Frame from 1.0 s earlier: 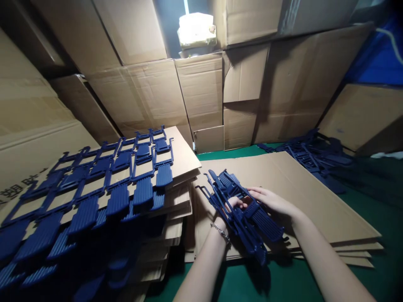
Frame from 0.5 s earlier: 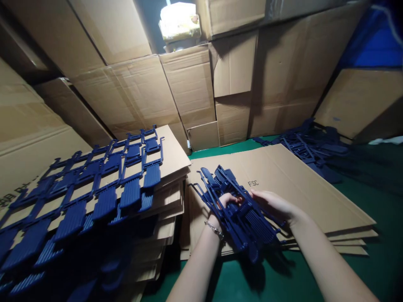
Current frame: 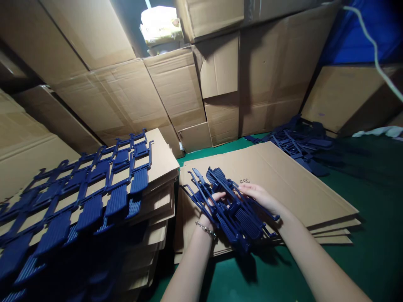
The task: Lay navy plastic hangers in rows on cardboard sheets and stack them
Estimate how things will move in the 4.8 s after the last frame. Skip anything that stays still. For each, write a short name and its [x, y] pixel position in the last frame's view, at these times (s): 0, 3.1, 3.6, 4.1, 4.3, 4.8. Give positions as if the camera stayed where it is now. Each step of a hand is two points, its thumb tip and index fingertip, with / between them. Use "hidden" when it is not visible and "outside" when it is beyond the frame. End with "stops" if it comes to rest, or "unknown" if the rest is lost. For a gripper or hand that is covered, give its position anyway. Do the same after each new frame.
bundle of navy plastic hangers: [228, 210] hidden hidden [228, 239] [227, 234] [226, 237]
navy plastic hanger: hidden hidden hidden hidden [235, 217] [245, 193]
right hand: [238, 189]/[237, 193] [238, 191]/[230, 198] unknown

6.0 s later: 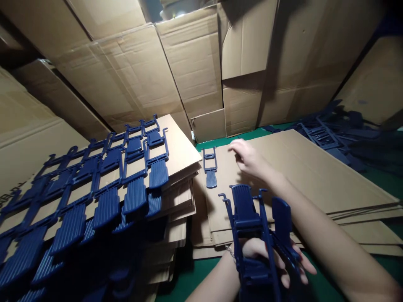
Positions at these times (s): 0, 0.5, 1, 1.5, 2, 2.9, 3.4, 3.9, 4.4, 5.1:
bundle of navy plastic hangers: [256, 243] [248, 240] [246, 239] [246, 239] [248, 236] [249, 239] [246, 232] [243, 232] [244, 237] [244, 237]
navy plastic hanger: [248, 150] [239, 159] [228, 160] [231, 162] stops
navy plastic hanger: hidden hidden hidden [255, 202] [282, 148] [253, 153] [252, 154] [247, 160] stops
navy plastic hanger: hidden hidden hidden hidden hidden hidden hidden hidden [277, 218] [302, 186]
left hand: [283, 267]/[310, 271] [274, 255]/[292, 248] [256, 218]/[259, 213] [255, 220]/[260, 204] [256, 206]/[265, 202] [261, 211]/[274, 215] [257, 210]/[269, 213] [261, 218]/[270, 213] [253, 207]/[266, 207] [250, 198]/[265, 204]
right hand: [239, 160]/[230, 156] [232, 178]/[233, 166] [230, 171]/[226, 168] [251, 183]/[250, 179] [313, 130]/[317, 125] [263, 166]/[260, 156] [257, 171]/[252, 170] [233, 165]/[222, 161] [237, 182]/[243, 186] [261, 136]/[257, 140]

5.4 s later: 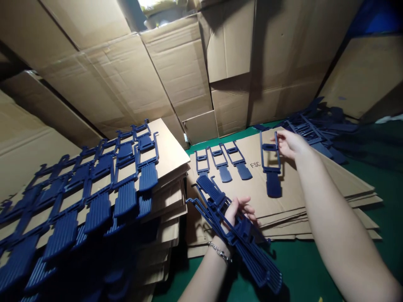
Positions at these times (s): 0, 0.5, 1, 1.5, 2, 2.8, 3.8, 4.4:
bundle of navy plastic hangers: [232, 228] [232, 230] [234, 232] [234, 232] [232, 233] [233, 233] [234, 234] [232, 236]
navy plastic hanger: [271, 163] [266, 167] [249, 152] stops
navy plastic hanger: hidden hidden hidden hidden hidden [285, 127] [266, 145] [265, 149]
left hand: [236, 195]/[246, 201] [233, 194]/[232, 215] [237, 198]/[234, 218] [237, 198]/[235, 218] [245, 204]/[241, 224] [238, 198]/[249, 198] [244, 202]/[240, 219] [247, 205]/[245, 220]
right hand: [276, 134]/[271, 137] [258, 168]/[262, 162] [245, 154]/[246, 143] [255, 161]/[250, 156] [235, 159]/[233, 155] [313, 111]/[317, 109] [271, 161]/[272, 151] [210, 199]/[219, 184]

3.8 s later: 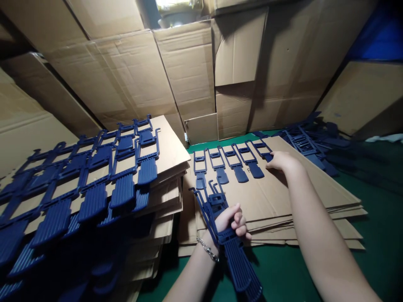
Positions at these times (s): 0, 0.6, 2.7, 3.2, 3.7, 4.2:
bundle of navy plastic hangers: [227, 235] [225, 237] [249, 209] stops
navy plastic hanger: hidden [221, 216] [284, 161] [281, 153] stops
left hand: [239, 204]/[234, 221] [242, 207]/[239, 222] [262, 182]/[263, 185] stops
right hand: [268, 167]/[269, 158] [207, 198]/[217, 185] [278, 166]/[276, 165] [287, 145]/[294, 136] unknown

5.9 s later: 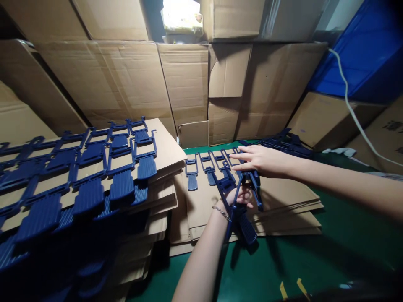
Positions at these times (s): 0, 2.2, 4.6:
small bunch of navy plastic hangers: hidden [284, 142] [321, 126]
left hand: [253, 185]/[246, 192] [246, 182]/[248, 180] [248, 182]/[247, 182]
right hand: [250, 165]/[233, 169] [283, 138]/[281, 134] [333, 121]/[330, 122]

